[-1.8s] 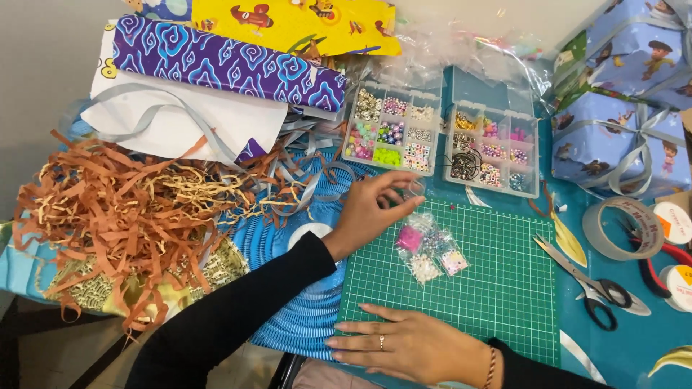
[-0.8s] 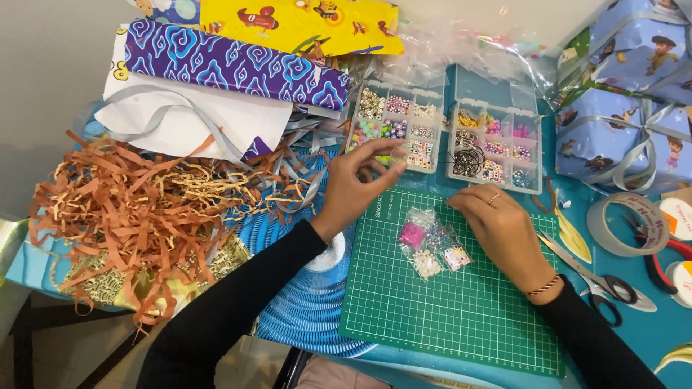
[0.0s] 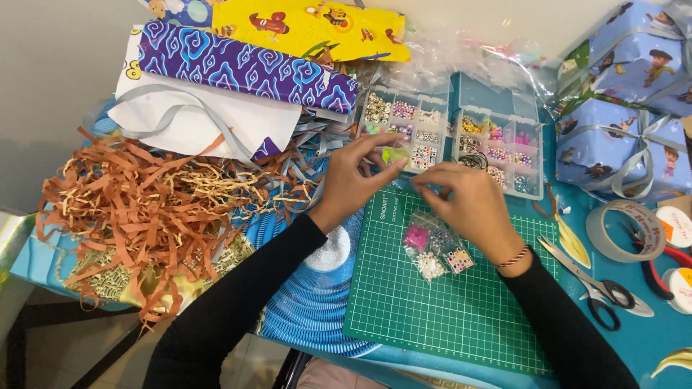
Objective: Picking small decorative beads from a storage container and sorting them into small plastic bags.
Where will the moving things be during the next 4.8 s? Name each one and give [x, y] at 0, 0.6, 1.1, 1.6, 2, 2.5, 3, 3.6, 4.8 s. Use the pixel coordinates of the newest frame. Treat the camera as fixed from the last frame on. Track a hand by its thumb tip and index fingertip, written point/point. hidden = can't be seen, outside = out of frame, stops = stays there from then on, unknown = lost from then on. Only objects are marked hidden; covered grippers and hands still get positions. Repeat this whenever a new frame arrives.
small clear plastic bag: [387, 160] [392, 161] [393, 159] [395, 161] [394, 164] [403, 175] [402, 170] [405, 176] [414, 192]
left hand: [401, 165]/[400, 135] [402, 166]/[401, 138] [402, 166]/[400, 138] [401, 166]/[400, 139] [405, 171]/[404, 142] [415, 186]/[416, 154] [411, 179]/[412, 151] [416, 186]/[415, 156] [423, 203]/[427, 176]
right hand: [421, 185]/[414, 181] [407, 187]/[406, 186] [424, 177]/[422, 177] [417, 179]/[420, 176] [428, 167]/[430, 166] [431, 159]/[427, 161] [422, 176]/[428, 178] [430, 165]/[433, 164] [511, 153]/[506, 146]

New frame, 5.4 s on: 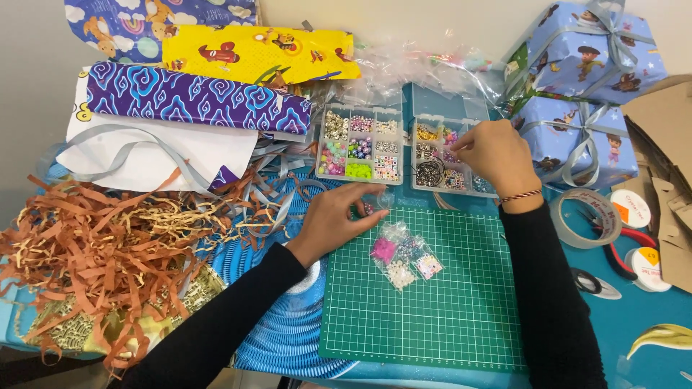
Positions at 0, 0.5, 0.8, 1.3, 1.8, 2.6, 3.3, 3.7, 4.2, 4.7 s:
right hand: [461, 156]/[455, 151] [451, 156]/[450, 150] [454, 156]/[452, 150] [429, 162]/[428, 158] [393, 198]/[383, 196] [396, 199]/[384, 196] [450, 155]/[449, 150] [451, 154]/[451, 147] [448, 155]/[449, 148] [455, 150]/[456, 144]

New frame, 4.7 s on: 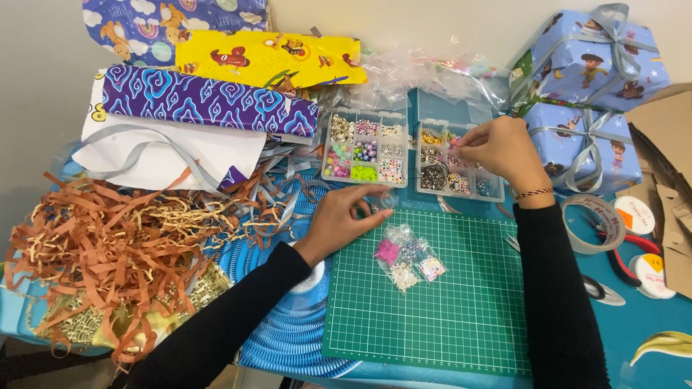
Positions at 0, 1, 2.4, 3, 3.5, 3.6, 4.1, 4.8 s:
right hand: [459, 154]/[460, 148] [398, 200]/[385, 194] [462, 161]/[459, 157] [456, 162]/[455, 159] [462, 157]/[462, 151] [463, 156]/[464, 149] [395, 201]/[386, 197] [398, 202]/[386, 195]

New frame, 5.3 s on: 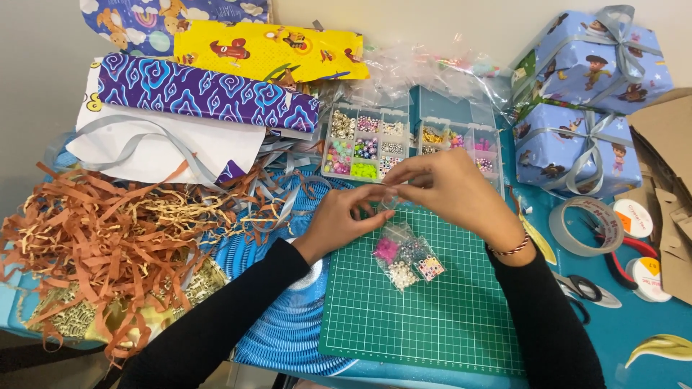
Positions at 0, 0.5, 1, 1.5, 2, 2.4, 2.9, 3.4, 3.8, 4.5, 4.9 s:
small clear plastic bag: [381, 204] [381, 203] [380, 203] [379, 203] [380, 203] [380, 205] [380, 205] [381, 203] [377, 196] [360, 180] [370, 191]
left hand: [390, 215]/[389, 189] [389, 215]/[391, 190] [389, 213]/[390, 190] [389, 213]/[390, 188] [388, 214]/[389, 190] [391, 216]/[392, 188] [391, 216]/[390, 187] [391, 216]/[390, 187] [386, 208]/[386, 181] [366, 181]/[365, 164] [382, 198]/[379, 173]
right hand: [399, 188]/[387, 180] [452, 155]/[449, 152] [455, 158]/[450, 152] [450, 160]/[450, 153] [461, 153]/[464, 145] [401, 199]/[396, 194] [400, 198]/[392, 193] [401, 191]/[391, 185] [400, 185]/[393, 177] [401, 199]/[402, 205] [392, 181]/[388, 179]

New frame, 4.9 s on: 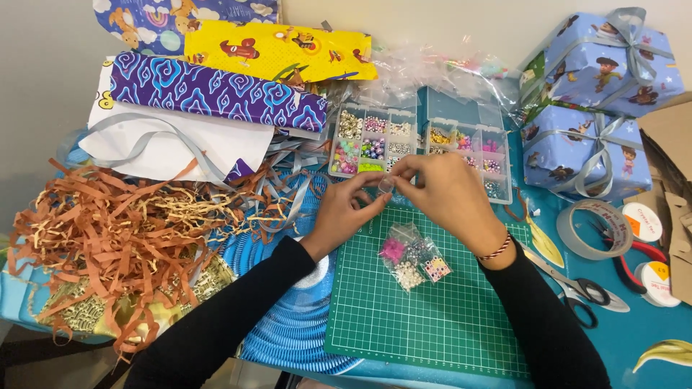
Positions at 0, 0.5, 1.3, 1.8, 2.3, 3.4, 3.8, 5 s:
small clear plastic bag: [377, 191] [374, 188] [360, 184] [361, 186] [390, 205] [393, 203] [392, 204] [394, 209]
left hand: [389, 198]/[386, 174] [385, 194]/[382, 171] [364, 173]/[370, 160] [365, 176]/[372, 163] [397, 215]/[399, 190] [398, 216]/[398, 192] stops
right hand: [400, 182]/[396, 180] [398, 179]/[392, 172] [387, 208]/[386, 211] [392, 203]/[390, 206] [470, 153]/[467, 150] [462, 162]/[466, 158] [466, 159]/[467, 154] [411, 201]/[402, 200]

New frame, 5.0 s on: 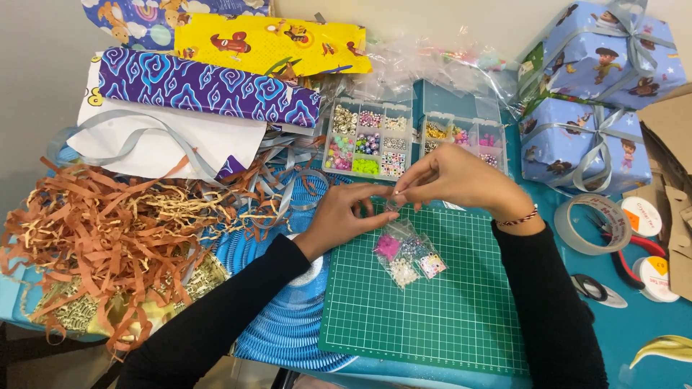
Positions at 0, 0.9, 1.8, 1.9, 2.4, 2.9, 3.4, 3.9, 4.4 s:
right hand: [404, 198]/[395, 196] [401, 193]/[397, 194] [345, 278]/[340, 273] [323, 350]/[300, 336] [338, 332]/[317, 319] [369, 243]/[364, 239] [334, 337]/[304, 322] [332, 306]/[322, 306] [325, 314]/[319, 318]

